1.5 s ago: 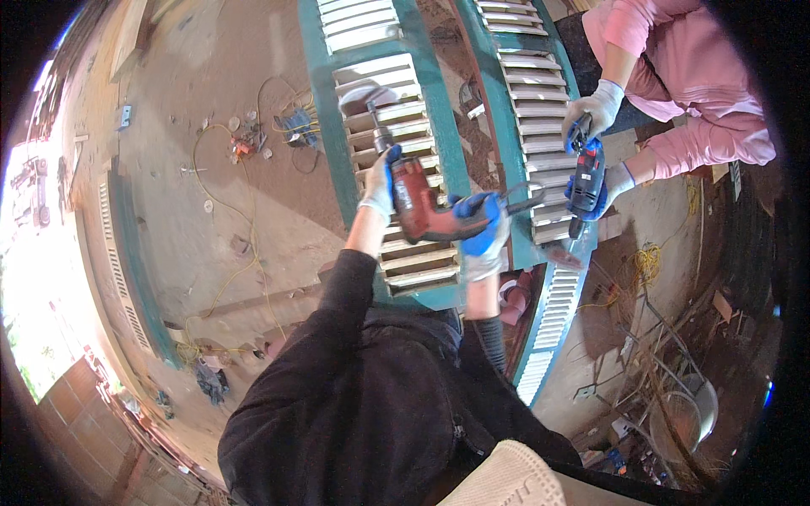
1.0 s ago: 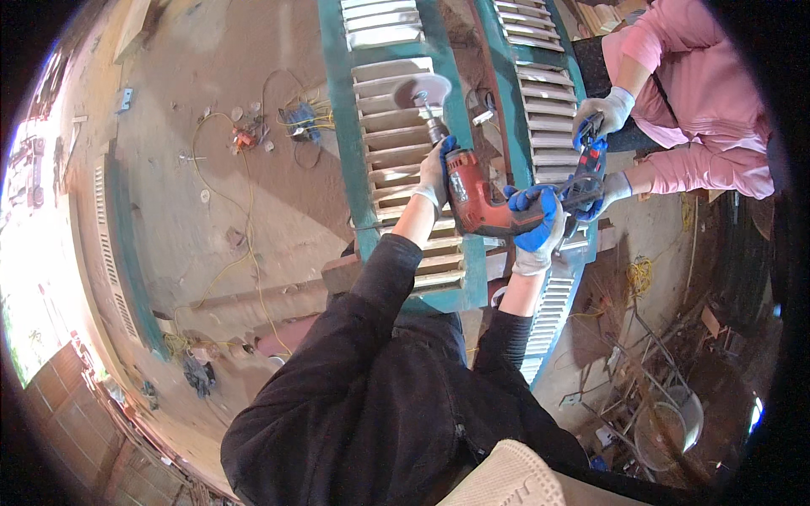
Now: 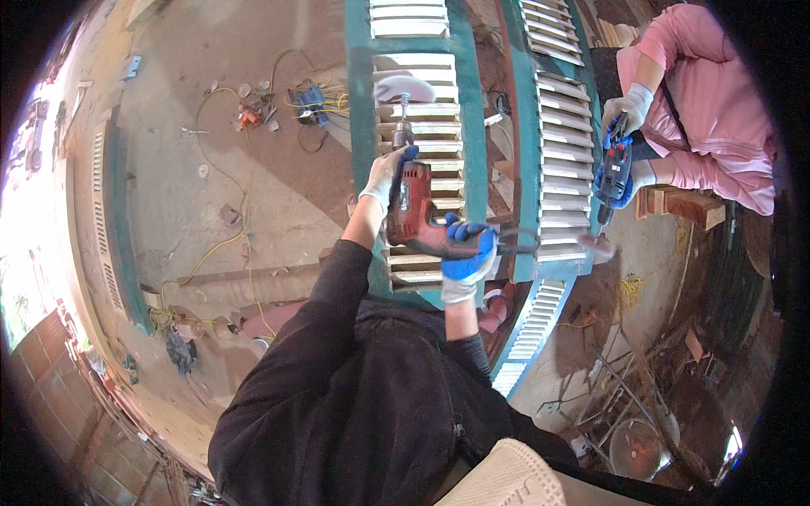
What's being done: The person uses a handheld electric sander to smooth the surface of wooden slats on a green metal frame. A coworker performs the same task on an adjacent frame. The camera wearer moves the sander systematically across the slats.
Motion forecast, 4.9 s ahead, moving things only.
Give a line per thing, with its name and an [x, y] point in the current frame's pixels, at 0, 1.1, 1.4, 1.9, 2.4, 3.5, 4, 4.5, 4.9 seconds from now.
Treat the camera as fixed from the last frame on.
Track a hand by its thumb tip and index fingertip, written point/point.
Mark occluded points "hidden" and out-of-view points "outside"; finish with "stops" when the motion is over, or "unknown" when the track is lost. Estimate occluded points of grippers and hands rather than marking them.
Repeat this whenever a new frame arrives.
red electric drill with sanding disc: [410, 197] [409, 198] [406, 195] [398, 194] [385, 198] [405, 225] [403, 214] [421, 217] [418, 218]
left hand: [408, 147]/[412, 155] [412, 146]/[418, 156] [409, 143]/[417, 152] [396, 136]/[402, 144] [381, 143]/[389, 150] [404, 164]/[411, 174] [412, 159]/[419, 170] stops
right hand: [494, 232]/[474, 231] [474, 244]/[455, 242] [478, 236]/[457, 233] [474, 225]/[455, 223] [463, 228]/[446, 227] [478, 253]/[459, 255] [493, 238]/[475, 242] [499, 242]/[483, 246] [487, 249]/[476, 251]

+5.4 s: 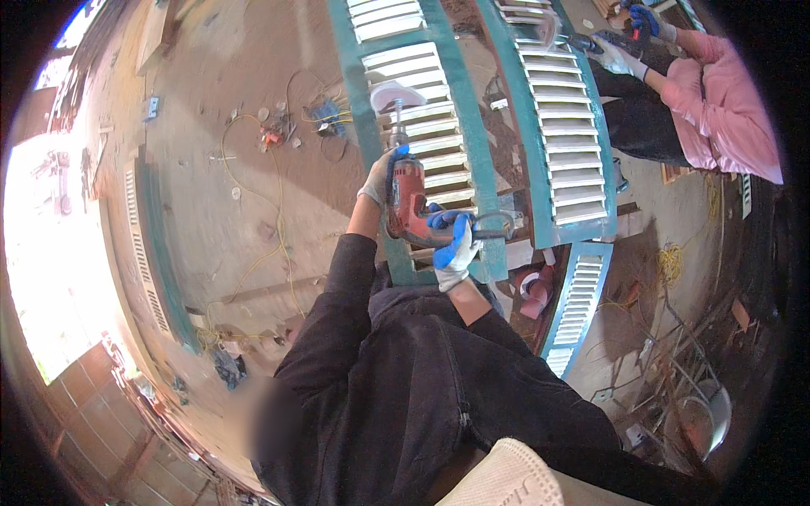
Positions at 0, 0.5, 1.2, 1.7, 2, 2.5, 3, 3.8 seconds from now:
red electric drill with sanding disc: [406, 196] [479, 169] [461, 187] [430, 185] [418, 186] [407, 192] [402, 188] [432, 197]
left hand: [402, 145]/[410, 153] [445, 126]/[469, 135] [448, 136]/[451, 143] [413, 135]/[418, 141] [399, 140]/[407, 144] [388, 147]/[397, 149] [380, 140]/[391, 143] [419, 150]/[425, 158]
right hand: [467, 213]/[452, 217] [550, 147]/[534, 156] [537, 210]/[519, 209] [506, 196]/[490, 200] [492, 196]/[478, 203] [479, 196]/[464, 202] [475, 189]/[457, 196] [510, 209]/[493, 210]

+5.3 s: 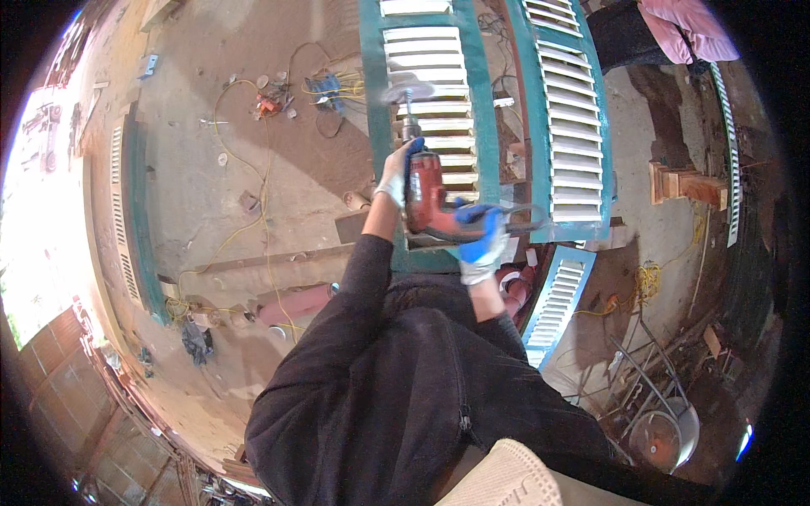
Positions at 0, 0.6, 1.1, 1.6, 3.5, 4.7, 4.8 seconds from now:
red electric drill with sanding disc: [424, 190] [417, 184] [413, 192] [460, 187] [422, 201] [419, 192] [411, 191]
left hand: [426, 141]/[434, 147] [403, 134]/[412, 139] [396, 143]/[405, 148] [449, 133]/[455, 140] [409, 155]/[419, 157] [418, 146]/[425, 152] [416, 144]/[423, 150]
right hand: [489, 218]/[471, 221] [480, 208]/[468, 209] [473, 214]/[465, 215] [529, 216]/[512, 215] [500, 221]/[483, 223] [469, 222]/[458, 225] [465, 218]/[455, 222]

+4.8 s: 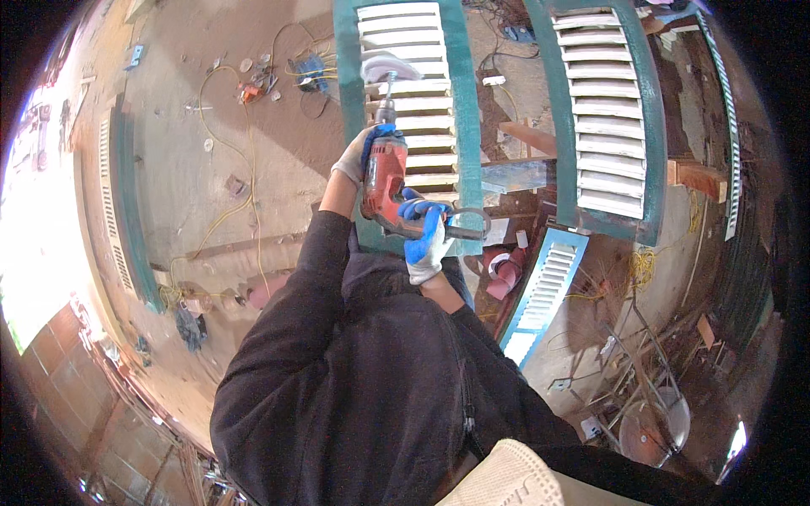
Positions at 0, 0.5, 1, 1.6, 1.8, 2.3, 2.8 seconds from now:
red electric drill with sanding disc: [385, 176] [460, 173] [467, 172] [416, 178] [430, 178] [409, 177] [457, 169]
left hand: [391, 124]/[399, 130] [444, 122]/[448, 131] [466, 118]/[469, 127] [418, 125]/[420, 133] [433, 126]/[433, 133] [408, 125]/[412, 134] [458, 117]/[460, 126]
right hand: [441, 204]/[430, 208] [546, 183]/[529, 185] [551, 210]/[533, 207] [502, 208]/[484, 208] [510, 213]/[491, 212] [497, 201]/[476, 202] [540, 213]/[520, 208]

